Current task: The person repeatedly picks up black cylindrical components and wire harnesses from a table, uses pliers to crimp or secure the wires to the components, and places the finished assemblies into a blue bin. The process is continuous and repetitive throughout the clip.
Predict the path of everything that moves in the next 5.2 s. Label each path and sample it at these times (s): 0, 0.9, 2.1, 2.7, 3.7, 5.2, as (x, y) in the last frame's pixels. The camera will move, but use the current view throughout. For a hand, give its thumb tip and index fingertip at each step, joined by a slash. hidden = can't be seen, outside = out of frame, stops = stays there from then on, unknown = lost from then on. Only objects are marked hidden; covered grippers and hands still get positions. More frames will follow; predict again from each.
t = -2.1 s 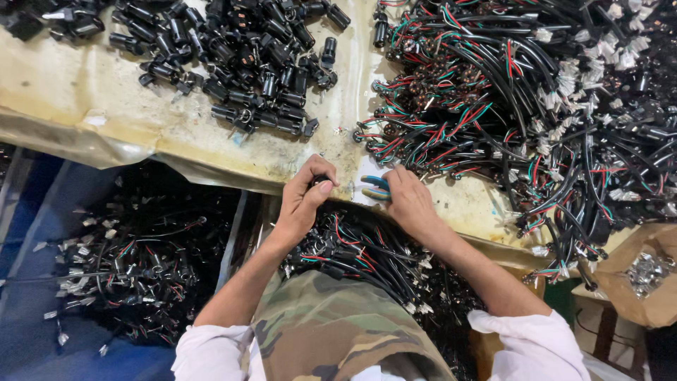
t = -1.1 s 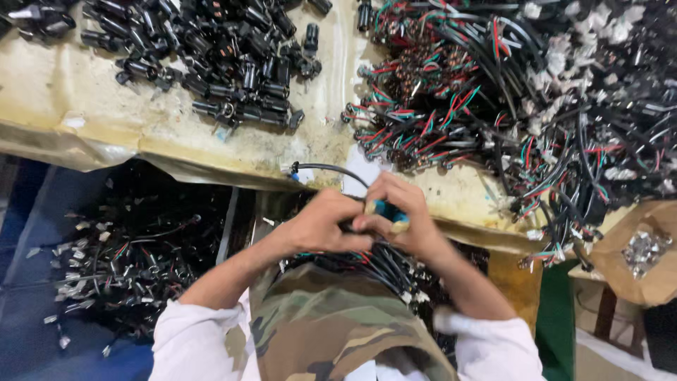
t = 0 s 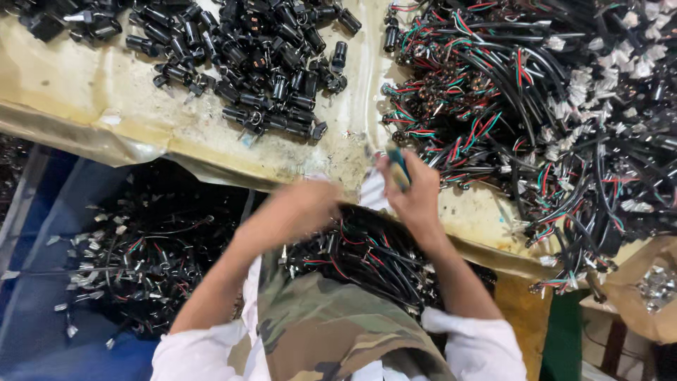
blue and yellow pliers: (398, 169) (382, 194) (453, 261) (342, 163) (458, 223) (372, 164)
black cylindrical switch: hidden (360, 185) (380, 274) hidden hidden hidden
black wire harness: hidden (412, 164) (403, 213) hidden hidden hidden
black wire harness: hidden hidden hidden (403, 152) (391, 128) (372, 262)
left hand: (329, 208)/(339, 191) (367, 201)/(365, 175) (399, 286)/(395, 272) (274, 154)/(286, 130) (345, 149)/(353, 163) (329, 285)/(360, 253)
right hand: (382, 163)/(386, 160) (381, 198)/(385, 186) (441, 267)/(421, 275) (345, 172)/(349, 152) (413, 222)/(432, 212) (365, 171)/(378, 155)

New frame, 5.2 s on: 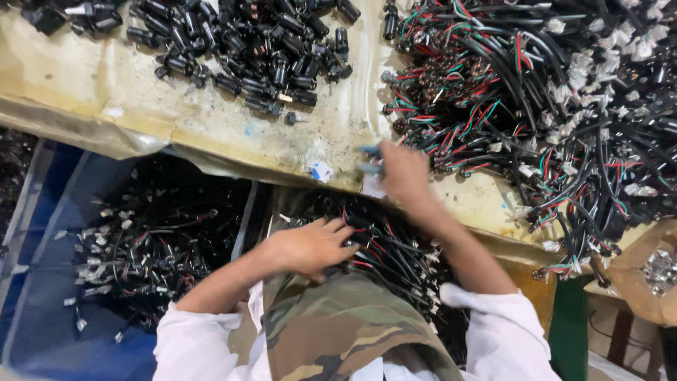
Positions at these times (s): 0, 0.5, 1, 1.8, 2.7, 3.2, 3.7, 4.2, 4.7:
blue and yellow pliers: (372, 161) (369, 185) (384, 187) (412, 223) (490, 220) (374, 193) (370, 181) (559, 208) (407, 212)
black cylindrical switch: (303, 98) (310, 104) (347, 174) (381, 246) (338, 286) hidden hidden hidden hidden
black wire harness: hidden hidden (414, 157) (380, 184) (355, 309) hidden hidden hidden hidden
black cylindrical switch: hidden hidden hidden hidden hidden hidden (339, 110) (368, 191) (369, 223)
black wire harness: hidden hidden hidden hidden hidden hidden hidden (470, 147) (387, 163)
left hand: (334, 281)/(363, 248) (321, 121)/(317, 102) (371, 190)/(351, 162) (386, 260)/(388, 245) (352, 309)/(360, 301) (349, 57)/(367, 36) (361, 119)/(350, 97) (382, 205)/(383, 190) (384, 236)/(380, 222)
right hand: (366, 167)/(378, 151) (374, 190)/(376, 176) (376, 195)/(389, 180) (377, 243)/(387, 226) (446, 185)/(457, 190) (380, 184)/(383, 175) (376, 197)/(378, 175) (456, 193)/(475, 184) (375, 217)/(393, 208)

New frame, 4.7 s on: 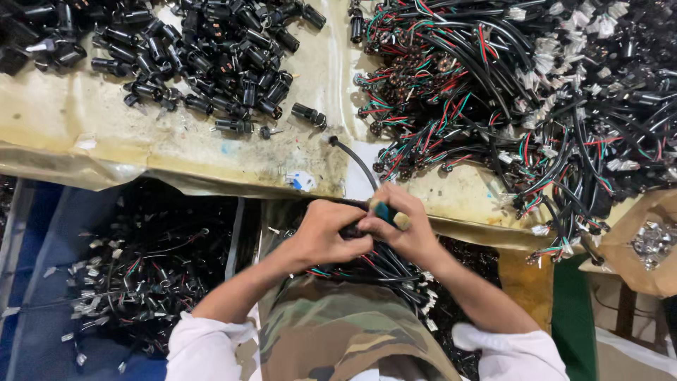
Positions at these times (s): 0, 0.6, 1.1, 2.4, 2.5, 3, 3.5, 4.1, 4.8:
blue and yellow pliers: (388, 215) (455, 265) (403, 161) (425, 202) (425, 247) (472, 247) (478, 245) (400, 157) (382, 221)
black cylindrical switch: (352, 230) (379, 270) hidden hidden hidden hidden hidden hidden hidden
black wire harness: (364, 168) (386, 205) hidden hidden hidden hidden hidden hidden hidden
black cylindrical switch: (307, 113) (307, 113) (307, 113) (342, 213) (352, 233) (362, 258) (384, 281) hidden hidden
black wire harness: hidden hidden hidden (421, 156) (416, 160) (372, 202) (388, 218) hidden hidden
left hand: (369, 241)/(363, 228) (386, 293)/(381, 275) (337, 250)/(355, 228) (357, 224)/(363, 203) (364, 256)/(371, 235) (377, 265)/(366, 255) (397, 293)/(377, 280) (331, 262)/(357, 237) (313, 62)/(295, 46)
right hand: (357, 224)/(374, 213) (464, 282)/(432, 278) (400, 163)/(404, 153) (378, 210)/(387, 195) (393, 241)/(389, 228) (490, 281)/(435, 255) (505, 261)/(450, 270) (411, 164)/(404, 141) (378, 220)/(381, 205)

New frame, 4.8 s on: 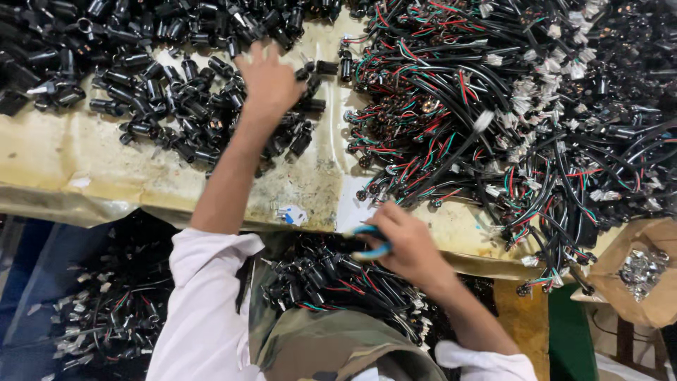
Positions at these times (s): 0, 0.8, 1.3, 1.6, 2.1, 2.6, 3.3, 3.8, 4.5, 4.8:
blue and yellow pliers: (371, 242) (357, 217) (413, 213) (390, 264) (456, 270) (421, 190) (360, 212) (363, 213) (399, 257) (401, 235)
black cylindrical switch: hidden (317, 112) (354, 194) (356, 259) (376, 302) (333, 306) hidden hidden hidden hidden
black wire harness: hidden hidden hidden (401, 181) (386, 230) (412, 333) hidden hidden hidden hidden
black cylindrical switch: hidden hidden hidden hidden hidden hidden (311, 181) (325, 220) (353, 266) (354, 241)
black wire harness: hidden hidden hidden hidden hidden hidden hidden (418, 193) (419, 208) (401, 197)
left hand: (304, 92)/(287, 78) (323, 120)/(315, 103) (374, 210)/(371, 190) (368, 286)/(365, 266) (388, 314)/(375, 300) (331, 325)/(350, 302) (317, 194)/(307, 176) (321, 219)/(336, 215) (364, 288)/(362, 268) (368, 253)/(365, 240)
right hand: (368, 241)/(370, 227) (367, 225)/(366, 209) (386, 216)/(391, 209) (378, 271)/(374, 257) (486, 299)/(434, 298) (400, 203)/(404, 183) (368, 227)/(370, 203) (366, 222)/(368, 205) (384, 264)/(383, 259) (372, 227)/(382, 224)

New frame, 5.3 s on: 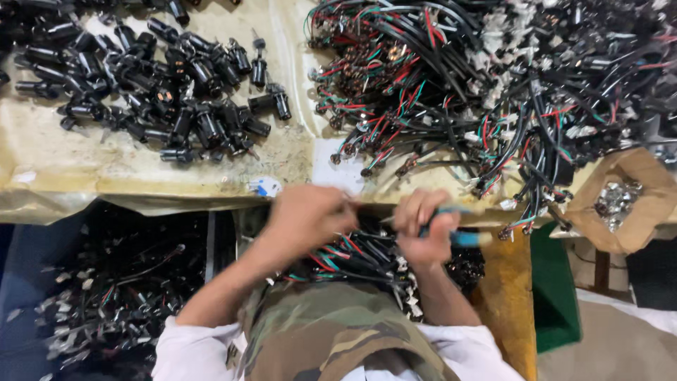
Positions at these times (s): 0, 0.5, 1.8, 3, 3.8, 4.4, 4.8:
blue and yellow pliers: (455, 226) (395, 100) (336, 177) (431, 233) (297, 176) (316, 178) (327, 174)
black cylindrical switch: (325, 230) (316, 250) hidden hidden hidden hidden hidden
black wire harness: (376, 210) (401, 229) hidden hidden hidden hidden hidden
black cylindrical switch: hidden hidden (270, 127) (358, 277) hidden hidden hidden
black wire harness: hidden hidden (372, 133) (365, 199) hidden hidden hidden
black cylindrical switch: hidden hidden hidden hidden hidden (281, 152) (292, 188)
black wire harness: hidden hidden hidden (307, 132) (330, 142) (337, 135) (340, 137)
left hand: (352, 222)/(346, 211) (333, 277)/(359, 257) (290, 134)/(270, 120) (371, 286)/(355, 275) (264, 124)/(260, 131) (305, 161)/(278, 137) (282, 180)/(303, 186)
right hand: (452, 224)/(428, 220) (383, 103)/(405, 94) (329, 179)/(340, 165) (462, 262)/(413, 263) (303, 185)/(297, 167) (323, 189)/(321, 167) (322, 184)/(325, 167)

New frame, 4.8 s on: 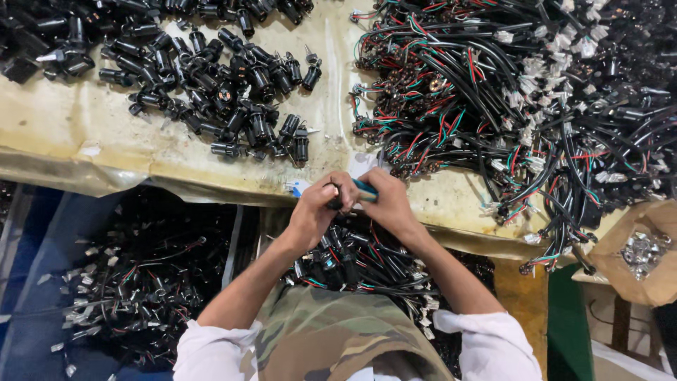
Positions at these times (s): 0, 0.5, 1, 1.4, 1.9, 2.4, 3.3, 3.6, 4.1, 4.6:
blue and yellow pliers: (363, 190) (401, 236) (485, 258) (477, 225) (375, 161) (390, 169) (364, 188) (433, 247) (472, 261) (458, 182)
black cylindrical switch: (334, 198) (361, 246) (380, 275) (368, 283) hidden hidden hidden hidden hidden hidden
black wire harness: (383, 157) (385, 169) (398, 210) (407, 255) hidden hidden hidden hidden hidden hidden
black cylindrical switch: hidden (304, 148) (304, 148) (304, 148) (304, 148) (309, 150) (336, 198) (360, 238) (377, 276) (320, 281)
black wire harness: hidden hidden hidden hidden hidden hidden (393, 158) (387, 172) (372, 204) (371, 286)
left hand: (328, 189)/(344, 197) (375, 266)/(377, 253) (388, 279)/(380, 268) (381, 307)/(380, 291) (318, 183)/(303, 163) (321, 159)/(305, 142) (352, 213)/(353, 195) (369, 253)/(370, 237) (384, 289)/(377, 276) (342, 304)/(357, 291)
right hand: (357, 199)/(362, 183) (389, 249)/(390, 231) (495, 276)/(445, 269) (467, 237)/(444, 246) (371, 173)/(379, 161) (379, 169)/(378, 159) (364, 195)/(369, 180) (402, 248)/(399, 231) (495, 297)/(444, 273) (398, 193)/(418, 193)

